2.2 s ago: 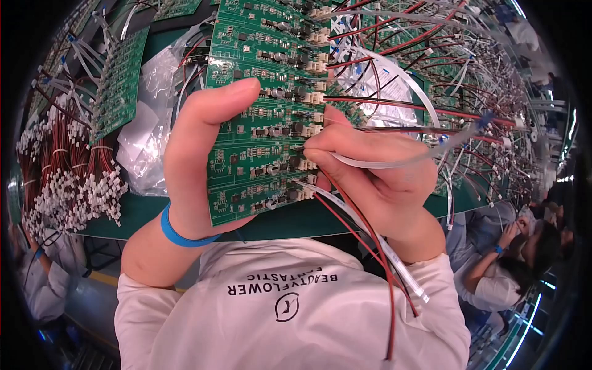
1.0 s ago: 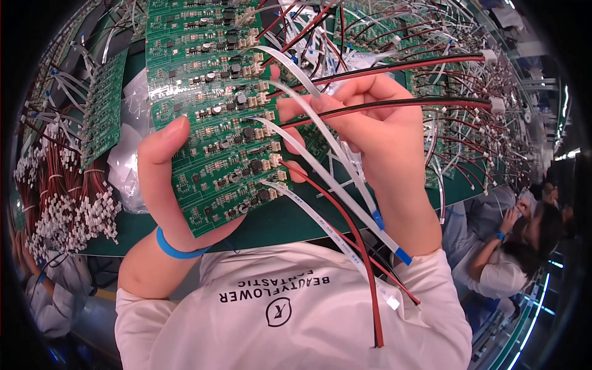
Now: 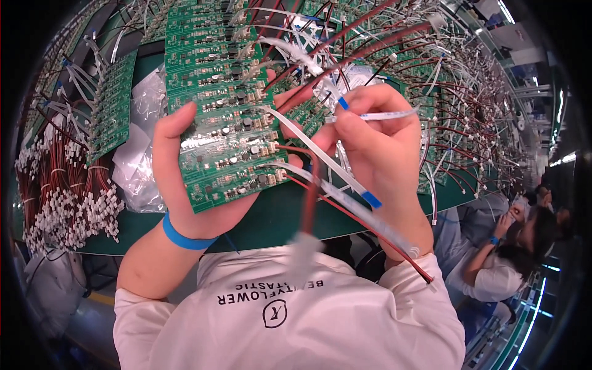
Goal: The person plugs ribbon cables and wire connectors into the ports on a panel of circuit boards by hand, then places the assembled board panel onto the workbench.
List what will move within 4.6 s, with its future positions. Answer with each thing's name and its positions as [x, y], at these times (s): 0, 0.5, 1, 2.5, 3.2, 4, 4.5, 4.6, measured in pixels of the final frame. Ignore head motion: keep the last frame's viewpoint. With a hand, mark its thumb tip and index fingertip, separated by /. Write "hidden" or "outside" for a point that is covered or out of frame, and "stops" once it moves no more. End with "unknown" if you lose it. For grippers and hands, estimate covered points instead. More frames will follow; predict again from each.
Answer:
green circuit board panel: [220, 92] [219, 94] [241, 132] [247, 127] [250, 127] [249, 127] [258, 135] [258, 135]
white ribbon cable with blue tips: [379, 116] [378, 137] [358, 185] [331, 196] [336, 204] [366, 185] [349, 203] [350, 202]
white ribbon cable with blue tips: [319, 153] [317, 152] [315, 150] [273, 192] [271, 193] [334, 190] [276, 191] [266, 192]
left hand: [184, 91]/[267, 74] [164, 78]/[264, 61] [173, 95]/[277, 77] [176, 122]/[216, 82] [176, 135]/[199, 85] [169, 128]/[192, 79] [253, 186]/[204, 90] [250, 185]/[210, 87]
right hand: [345, 120]/[352, 109] [355, 141]/[353, 127] [306, 168]/[306, 156] [307, 168]/[305, 163] [313, 165]/[306, 164] [303, 177]/[306, 166] [305, 166]/[301, 166] [304, 170]/[300, 167]

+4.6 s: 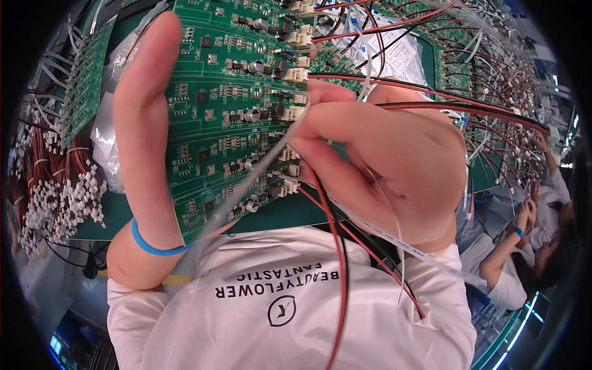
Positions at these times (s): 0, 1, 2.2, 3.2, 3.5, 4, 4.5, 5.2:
green circuit board panel: [240, 83] [241, 6] [235, 77] [254, 79] [268, 76] [267, 76] [293, 2] [135, 22]
white ribbon cable with blue tips: [381, 190] hidden [365, 221] [375, 217] [359, 201] [375, 231] [345, 228] [306, 223]
white ribbon cable with blue tips: [254, 176] hidden [403, 137] [362, 149] [346, 131] [405, 101] [429, 84] [463, 59]
left hand: [232, 163]/[163, 21] [221, 26]/[308, 38] [207, 156]/[244, 132] [215, 85]/[304, 89] [236, 101]/[283, 82] [197, 93]/[275, 68] [267, 73]/[320, 84] [61, 72]/outside
right hand: [317, 138]/[311, 133] [301, 127]/[290, 112] [316, 138]/[313, 102] [312, 129]/[309, 117] [320, 124]/[315, 123] [325, 127]/[327, 138] [358, 112]/[356, 95] [449, 64]/[440, 53]

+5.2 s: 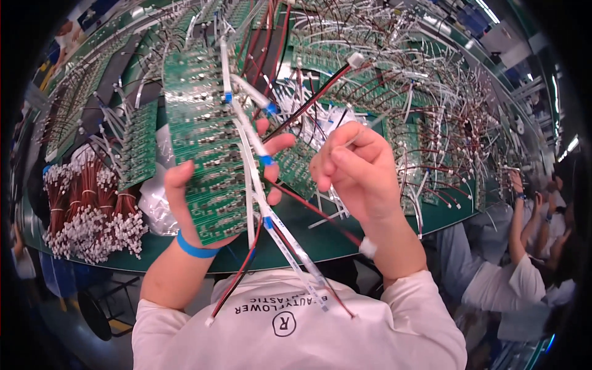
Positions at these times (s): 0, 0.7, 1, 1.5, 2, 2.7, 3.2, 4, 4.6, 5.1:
green circuit board panel: [208, 143] [225, 157] [230, 161] [235, 163] [243, 170] [249, 172] [252, 170] [250, 168] [243, 174] [230, 172]
white ribbon cable with blue tips: [282, 236] [281, 251] [294, 224] [314, 214] [308, 223] [299, 219] [295, 221] [299, 217] [286, 215] [299, 224]
white ribbon cable with blue tips: [350, 143] [354, 159] [339, 165] [338, 159] [339, 196] [317, 210] [310, 217] [322, 221] [314, 216] [309, 216]
white ribbon cable with blue tips: hidden [259, 210] [284, 207] [297, 198] [307, 204] [303, 195] [275, 211] [278, 205] [296, 193] [300, 224]
left hand: [183, 157]/[263, 123] [186, 166]/[274, 144] [195, 154]/[272, 142] [198, 136]/[277, 136] [193, 155]/[257, 144] [184, 175]/[256, 154] [191, 179]/[265, 160] [198, 174]/[273, 154] [199, 177]/[266, 157] [223, 158]/[264, 156]
right hand: [340, 150]/[338, 145] [322, 165]/[315, 156] [315, 172]/[317, 160] [314, 169]/[308, 150] [294, 193]/[292, 181] [293, 198]/[291, 182] [292, 195]/[289, 186] [295, 199]/[288, 191] [288, 202]/[288, 188] [294, 205]/[291, 195]

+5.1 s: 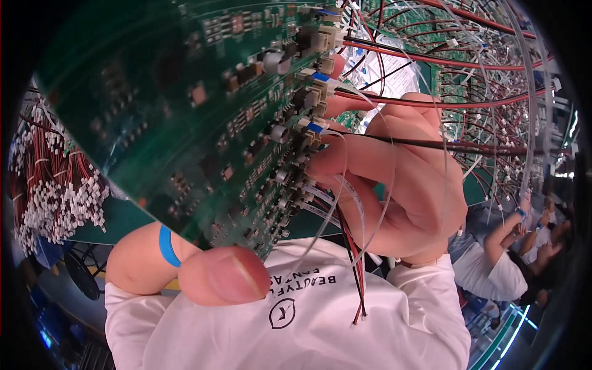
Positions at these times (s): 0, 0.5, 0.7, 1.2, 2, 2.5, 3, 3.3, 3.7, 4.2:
green circuit board panel: [213, 102] [223, 116] [222, 108] [213, 115] [254, 108] [262, 102] [250, 102] [258, 87] [253, 68] [265, 59]
white ribbon cable with blue tips: [331, 203] [342, 227] [342, 232] [342, 232] [339, 208] [346, 208] [363, 242] [357, 240] hidden hidden
white ribbon cable with blue tips: [356, 199] [379, 200] [383, 200] [377, 199] [355, 185] [354, 187] [373, 221] [401, 208] hidden hidden
white ribbon cable with blue tips: [333, 203] [374, 181] [372, 178] [373, 180] [335, 186] [301, 192] [361, 177] [391, 170] hidden hidden
left hand: [197, 74]/[275, 76] [129, 138]/[197, 125] [116, 133]/[189, 113] [139, 162]/[225, 104] [101, 183]/[231, 87] [232, 133]/[334, 107] [178, 78]/[339, 73] [148, 100]/[296, 87] [194, 74]/[310, 99] [236, 88]/[311, 85]
right hand: [325, 169]/[331, 158] [335, 178]/[340, 155] [338, 179]/[340, 158] [339, 175]/[333, 158] [342, 165]/[329, 157] [324, 159]/[315, 144] [388, 158]/[371, 127] [332, 131]/[329, 97] [305, 133]/[298, 110] [301, 111]/[306, 98]

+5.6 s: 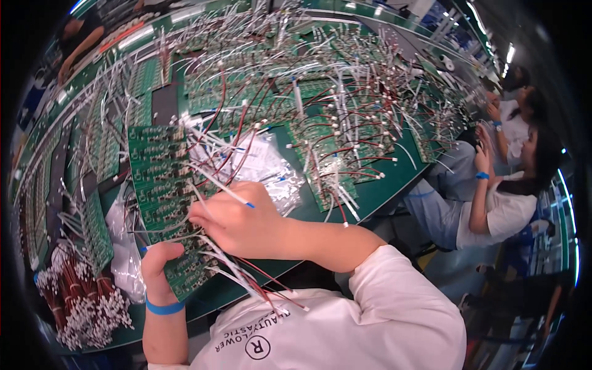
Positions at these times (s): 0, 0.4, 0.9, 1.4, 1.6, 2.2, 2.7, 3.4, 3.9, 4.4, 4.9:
green circuit board panel: [171, 203] [182, 209] [130, 221] [135, 220] [142, 221] [149, 222] [149, 239] [162, 234] [157, 229] [156, 229] [161, 226]
white ribbon cable with blue tips: hidden hidden [199, 277] [199, 287] [199, 291] [200, 302] [204, 289] [211, 269] [199, 262] [206, 262] [212, 262]
white ribbon cable with blue tips: hidden hidden [169, 270] [176, 271] [169, 293] [168, 279] [200, 260] [214, 257] [200, 253] [207, 253] [214, 254]
white ribbon cable with blue tips: hidden [230, 245] [240, 177] [235, 186] [207, 174] [249, 212] [237, 181] [222, 233] [230, 243] [244, 270] [236, 267]
left hand: [174, 247]/[188, 208] [192, 252]/[201, 214] [123, 248]/[159, 190] [132, 258]/[175, 202] [122, 242]/[177, 196] [127, 240]/[179, 197] [104, 219]/[178, 195] [120, 277]/[164, 244] [152, 304]/[179, 239] [195, 329]/[185, 242] [192, 321]/[205, 253]
right hand: [204, 222]/[199, 215] [213, 221]/[204, 217] [210, 192]/[204, 193] [200, 204]/[207, 208] [200, 201]/[204, 183] [212, 205]/[198, 201] [206, 196]/[200, 188] [200, 231]/[193, 226] [205, 234]/[193, 232] [211, 234]/[199, 232] [217, 237]/[197, 236]

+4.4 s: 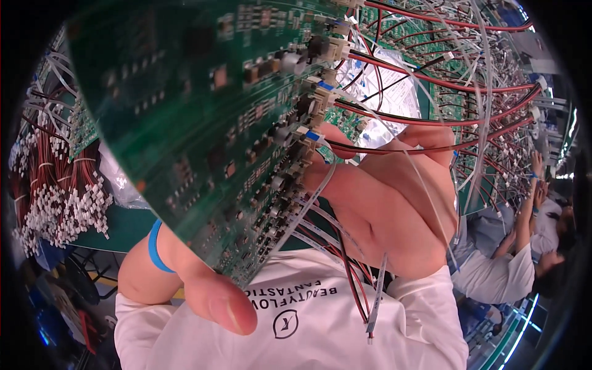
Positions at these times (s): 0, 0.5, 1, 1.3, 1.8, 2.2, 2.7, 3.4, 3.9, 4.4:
green circuit board panel: [222, 111] [233, 110] [237, 113] [240, 112] [237, 115] [253, 114] [252, 111] [237, 119] [254, 136] [263, 132]
white ribbon cable with blue tips: [331, 243] [335, 242] [339, 241] [356, 246] [344, 249] [342, 241] [342, 239] [312, 264] [322, 278] [327, 266]
white ribbon cable with blue tips: [342, 226] [347, 227] [352, 228] [373, 231] [359, 231] [340, 229] [332, 221] [321, 242] [338, 252] [340, 240]
white ribbon cable with blue tips: [381, 273] [358, 255] [356, 231] [360, 209] [365, 171] [334, 169] [332, 170] [323, 202] [326, 214] [363, 184]
left hand: [237, 328]/[294, 178] [233, 316]/[301, 199] [218, 231]/[310, 155] [192, 212]/[302, 126] [135, 183]/[291, 102] [134, 157]/[301, 108] [194, 129]/[311, 120] [155, 75]/[300, 79] [177, 75]/[312, 95] [213, 108]/[315, 121]
right hand: [330, 171]/[313, 160] [334, 180]/[315, 168] [320, 165]/[311, 158] [311, 164]/[310, 151] [314, 152]/[319, 143] [313, 163]/[312, 147] [310, 154]/[302, 151] [343, 132]/[328, 111] [305, 159]/[308, 131] [305, 147]/[312, 137]

